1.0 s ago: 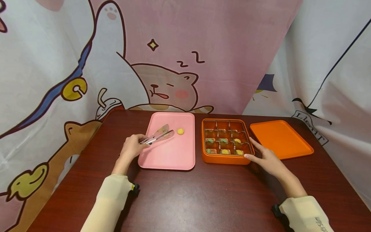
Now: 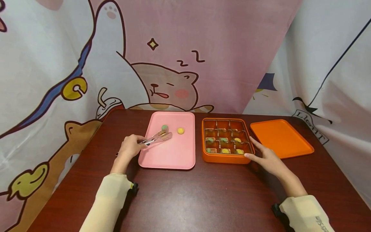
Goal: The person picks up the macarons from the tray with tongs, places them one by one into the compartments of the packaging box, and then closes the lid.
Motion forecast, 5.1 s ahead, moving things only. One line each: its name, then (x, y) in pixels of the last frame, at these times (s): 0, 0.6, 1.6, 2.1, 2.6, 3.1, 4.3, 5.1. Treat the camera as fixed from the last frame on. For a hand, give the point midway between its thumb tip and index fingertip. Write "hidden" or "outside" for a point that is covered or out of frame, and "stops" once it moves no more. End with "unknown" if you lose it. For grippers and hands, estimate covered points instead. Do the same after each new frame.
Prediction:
metal tongs: (148, 142) (149, 140) (159, 134) (165, 131) (173, 130) (179, 128) (208, 124) (217, 126)
olive-brown macaron: (164, 135) (166, 132) (176, 127) (183, 124) (191, 123) (198, 122) (226, 122) (235, 124)
left hand: (150, 142) (151, 140) (161, 136) (168, 133) (177, 131) (184, 130) (210, 125) (221, 126)

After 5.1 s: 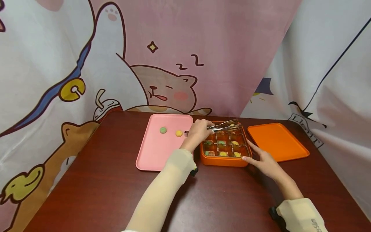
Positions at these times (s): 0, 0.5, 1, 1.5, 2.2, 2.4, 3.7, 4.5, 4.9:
metal tongs: (216, 128) (212, 129) (194, 124) (173, 129) (161, 136) (160, 138) (161, 137) (170, 131) (175, 129)
olive-brown macaron: (233, 127) (232, 136) stops
yellow macaron: (179, 133) (179, 133) (179, 133) (179, 133) (179, 133) (179, 133) (178, 130) (187, 124) (193, 123)
left hand: (219, 128) (216, 128) (198, 125) (177, 131) (164, 138) (164, 139) (163, 138) (174, 133) (179, 131)

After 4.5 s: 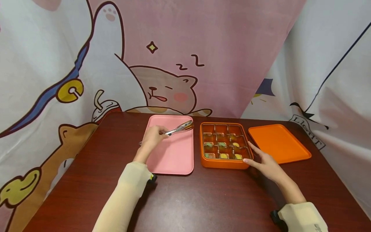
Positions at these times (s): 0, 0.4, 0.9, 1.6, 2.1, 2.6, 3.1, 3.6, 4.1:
metal tongs: (170, 133) (175, 131) (183, 129) (194, 128) (200, 128) (205, 130) (205, 130) (200, 130) (184, 129)
yellow macaron: (187, 126) (193, 124) (200, 123) (212, 122) (219, 122) (222, 125) (221, 134) stops
left hand: (173, 135) (179, 133) (185, 131) (196, 131) (202, 130) (206, 132) (208, 132) (204, 131) (188, 131)

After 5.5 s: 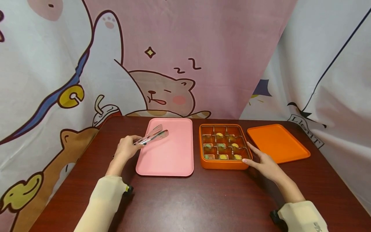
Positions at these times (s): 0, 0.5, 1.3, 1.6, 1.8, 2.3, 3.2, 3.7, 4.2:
metal tongs: (144, 140) (144, 142) (143, 141) (143, 141) (143, 141) (145, 139) (155, 135) (164, 135) (174, 134)
green macaron: (159, 132) (159, 132) (158, 134) (158, 134) (159, 132) (161, 130) (171, 127) (181, 127) (192, 128)
left hand: (146, 142) (146, 143) (146, 143) (145, 143) (146, 142) (147, 141) (157, 138) (168, 137) (177, 136)

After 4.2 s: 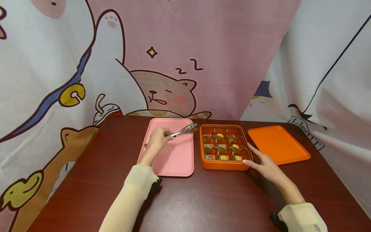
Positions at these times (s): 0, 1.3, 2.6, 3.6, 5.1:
metal tongs: (175, 134) (188, 134) (157, 137) (141, 146) (138, 147)
green macaron: (192, 128) (206, 129) (207, 136) stops
left hand: (178, 136) (192, 136) (159, 139) (142, 149) (162, 133)
right hand: (250, 151) (250, 152) (250, 151) (250, 151) (266, 146)

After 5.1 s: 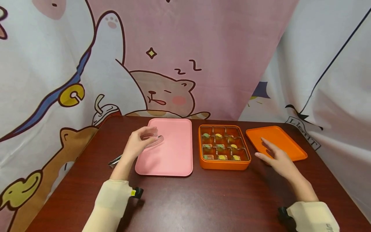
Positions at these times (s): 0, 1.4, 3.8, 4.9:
orange box lid: (277, 144) (276, 145) (289, 141) (244, 129)
left hand: (161, 133) (276, 161) (265, 149) (220, 120)
right hand: (264, 145) (306, 155) unknown

